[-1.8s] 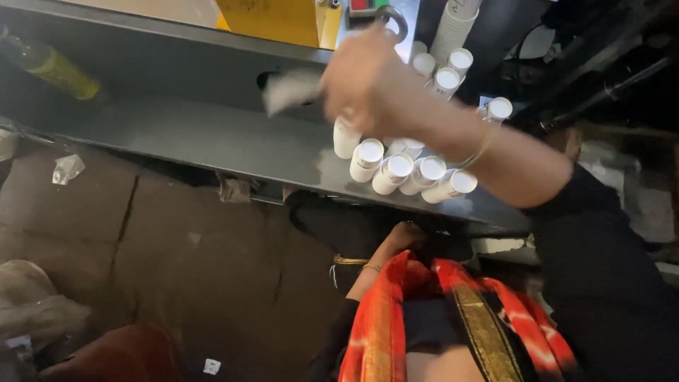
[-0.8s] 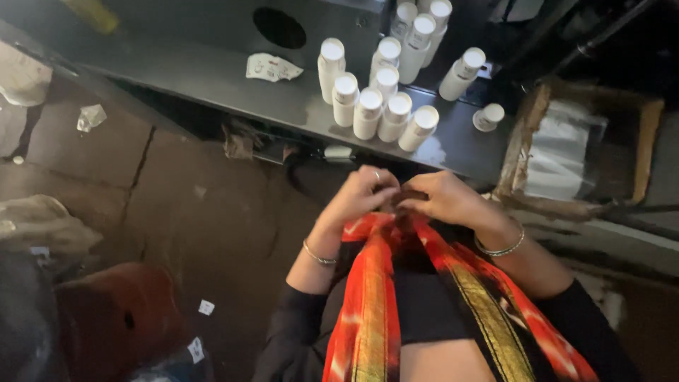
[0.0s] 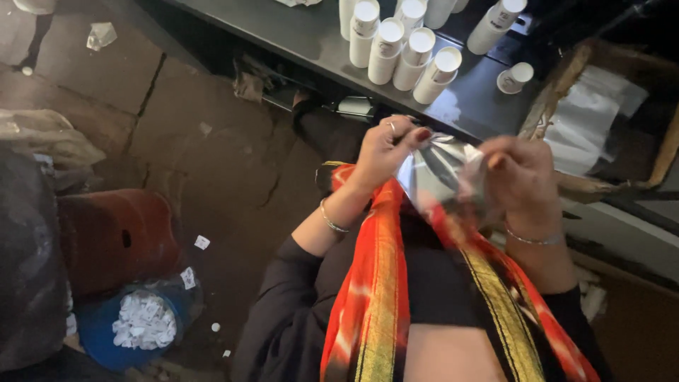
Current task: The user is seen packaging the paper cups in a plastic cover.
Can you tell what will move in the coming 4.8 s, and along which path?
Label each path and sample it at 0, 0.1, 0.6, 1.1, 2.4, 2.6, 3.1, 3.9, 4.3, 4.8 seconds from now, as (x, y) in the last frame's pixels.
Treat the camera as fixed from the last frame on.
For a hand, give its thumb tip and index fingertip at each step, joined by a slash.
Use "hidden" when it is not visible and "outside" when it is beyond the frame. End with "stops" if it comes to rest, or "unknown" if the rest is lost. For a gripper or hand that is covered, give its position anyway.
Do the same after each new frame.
short stack of white paper cups: (437, 74) (437, 74) (437, 74) (437, 74) (498, 197) (617, 270) hidden hidden hidden hidden
clear plastic cover: (443, 172) (473, 174) (454, 189) (486, 142) (471, 197) (590, 272) hidden hidden hidden hidden
clear plastic cover: hidden hidden hidden hidden hidden hidden hidden (480, 208) (458, 171) (439, 179)
left hand: (426, 137)/(424, 137) (435, 141)/(441, 131) (436, 159)/(430, 168) (419, 125)/(423, 122) (455, 184)/(460, 173) (433, 153)/(438, 155) (427, 151)/(428, 156) (446, 149)/(451, 149) (416, 142)/(423, 142) (427, 155)/(430, 153)
right hand: (489, 155)/(470, 154) (465, 146)/(450, 142) (447, 157)/(453, 157) (475, 98)/(477, 96) (474, 212)/(483, 203) (569, 234)/(575, 234) (568, 133)/(571, 125) (492, 171)/(496, 168) (481, 173)/(495, 169) (469, 173)/(475, 168)

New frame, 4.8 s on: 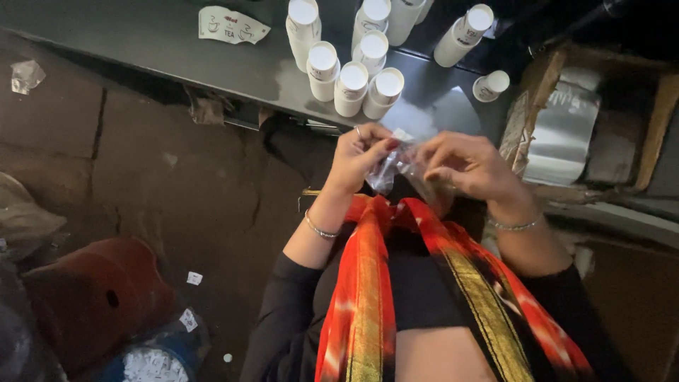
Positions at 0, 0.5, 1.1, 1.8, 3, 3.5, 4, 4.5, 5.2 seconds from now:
short stack of white paper cups: (404, 21) (403, 44) (402, 82) (402, 82) (397, 105) (413, 186) (412, 196) hidden hidden
short stack of white paper cups: (371, 16) (371, 16) (371, 16) (371, 16) (371, 16) (371, 16) (371, 16) (371, 16) (404, 55)
clear plastic cover: (408, 170) (410, 189) (405, 168) (437, 189) (444, 75) (404, 179) (414, 188) hidden hidden
clear plastic cover: hidden hidden hidden hidden hidden hidden hidden (405, 188) (387, 186)
left hand: (394, 146)/(396, 144) (411, 182)/(413, 178) (402, 148)/(410, 144) (403, 144)/(415, 124) (373, 116)/(374, 116) (383, 115)/(388, 111) (428, 173)/(428, 158) (417, 157)/(419, 156) (394, 158)/(396, 155)

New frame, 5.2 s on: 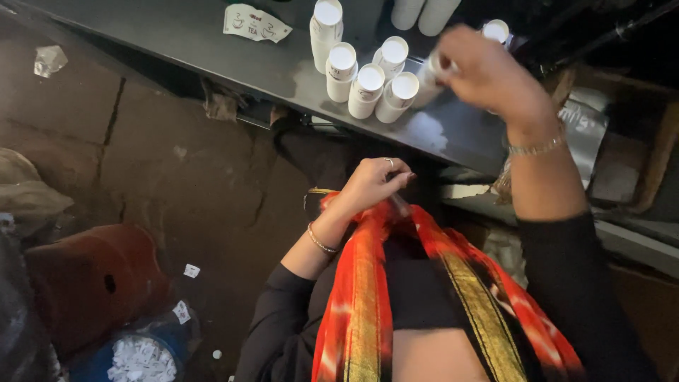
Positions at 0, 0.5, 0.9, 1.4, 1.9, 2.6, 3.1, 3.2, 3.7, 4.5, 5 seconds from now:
short stack of white paper cups: (430, 80) (425, 98) (425, 98) (425, 98) (425, 98) (425, 127) (417, 201) (430, 209) (446, 213) hidden hidden
short stack of white paper cups: (366, 91) (366, 91) (366, 91) (366, 91) (366, 91) (366, 91) (366, 91) (366, 91) (366, 91) (367, 86) (374, 104)
clear plastic cover: (399, 204) (421, 198) (429, 160) (422, 205) (451, 210) (460, 102) (416, 195) (428, 202) (451, 207) hidden hidden
left hand: (409, 177)/(411, 174) (429, 172)/(431, 166) (395, 130)/(407, 132) (426, 165)/(437, 143) (428, 177)/(415, 179) (399, 132)/(399, 132) (416, 131)/(422, 125) (427, 144)/(434, 138) (444, 185)/(447, 171) (368, 111)/(353, 86) (367, 130)/(352, 105)
right hand: (437, 76)/(442, 62) (433, 188)/(432, 161) (445, 173)/(447, 176) (443, 166)/(436, 156) (427, 166)/(431, 165) (426, 119)/(428, 105) (425, 154)/(427, 149) (433, 165)/(435, 160) (471, 221)/(482, 207) (394, 121)/(403, 87) (431, 115)/(432, 86)

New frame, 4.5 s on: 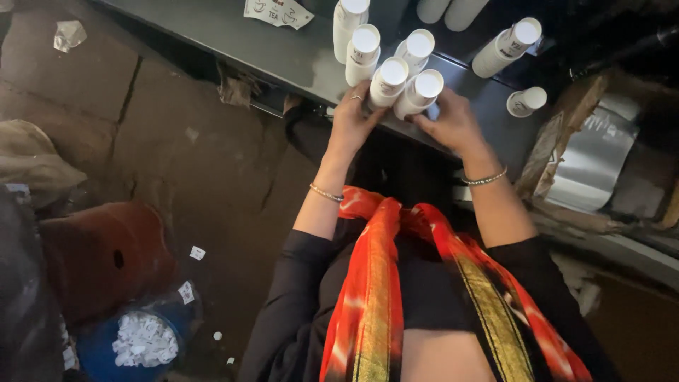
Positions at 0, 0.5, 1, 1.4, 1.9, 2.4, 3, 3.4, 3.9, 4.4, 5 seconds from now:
short stack of white paper cups: (414, 51) (414, 51) (445, 68) (455, 118) (455, 118) (455, 118) (455, 118) (455, 118) (451, 132) (438, 203) (482, 231)
short stack of white paper cups: (387, 83) (393, 101) (402, 92) stops
short stack of white paper cups: (419, 93) (431, 105) stops
clear plastic cover: hidden hidden hidden hidden (571, 135) (500, 217) (460, 207) (456, 213) (489, 125) (437, 199) (482, 226)
left hand: (384, 108)/(371, 82) (382, 128)/(369, 102) (365, 131)/(357, 113) (401, 146)/(399, 131) (425, 159)/(427, 145) (478, 177)/(481, 160) (447, 172)/(457, 167) (460, 189)/(450, 188) (427, 134)/(430, 134) (435, 133)/(439, 126) (474, 206)/(480, 195)
right hand: (410, 120)/(421, 86) (449, 117)/(453, 87) (444, 81)/(454, 62) (483, 120)/(493, 108) (566, 141)/(572, 135) (516, 183)/(515, 182) (486, 184)/(475, 190) (460, 166)/(461, 168) (463, 116)/(456, 114) (455, 160)/(448, 153) (494, 239)/(513, 231)

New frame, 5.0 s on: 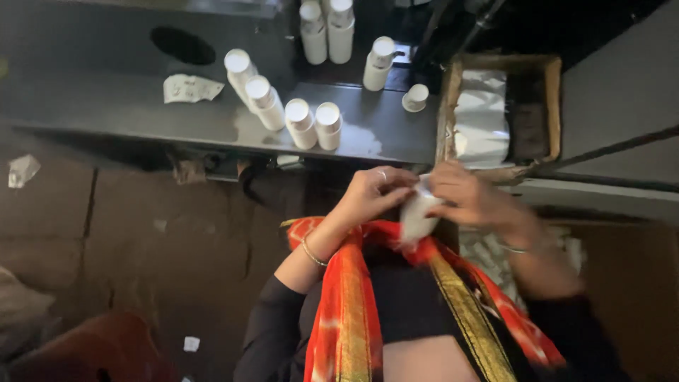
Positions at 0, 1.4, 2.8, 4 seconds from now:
left hand: (405, 195)/(407, 183) (347, 139)/(352, 140) (369, 152)/(362, 145) (371, 153)/(368, 152)
right hand: (432, 217)/(445, 204) outside (390, 142)/(390, 104) (387, 150)/(393, 125)

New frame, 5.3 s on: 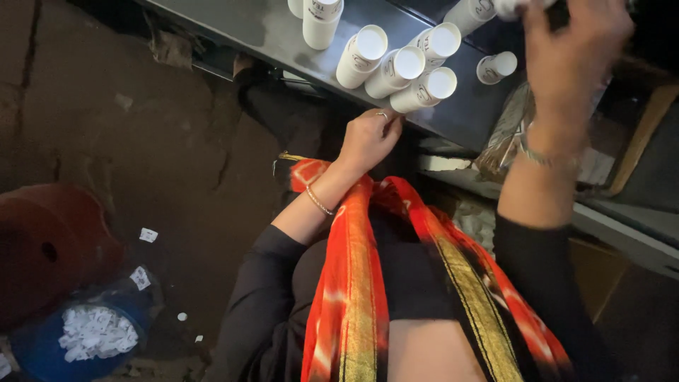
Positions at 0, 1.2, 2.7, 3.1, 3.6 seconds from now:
short stack of white paper cups: (424, 90) (424, 90) (424, 90) (424, 90) (406, 108)
clear plastic cover: hidden (538, 110) (439, 180) (432, 181) (395, 134)
left hand: (400, 120)/(400, 113) (413, 131)/(414, 129) (420, 132)/(433, 120) (431, 157)/(422, 154) (389, 99)/(388, 98)
right hand: (525, 31)/(544, 12) (559, 96)/(559, 96) (454, 140)/(446, 145) (426, 126)/(429, 128) (414, 85)/(413, 84)

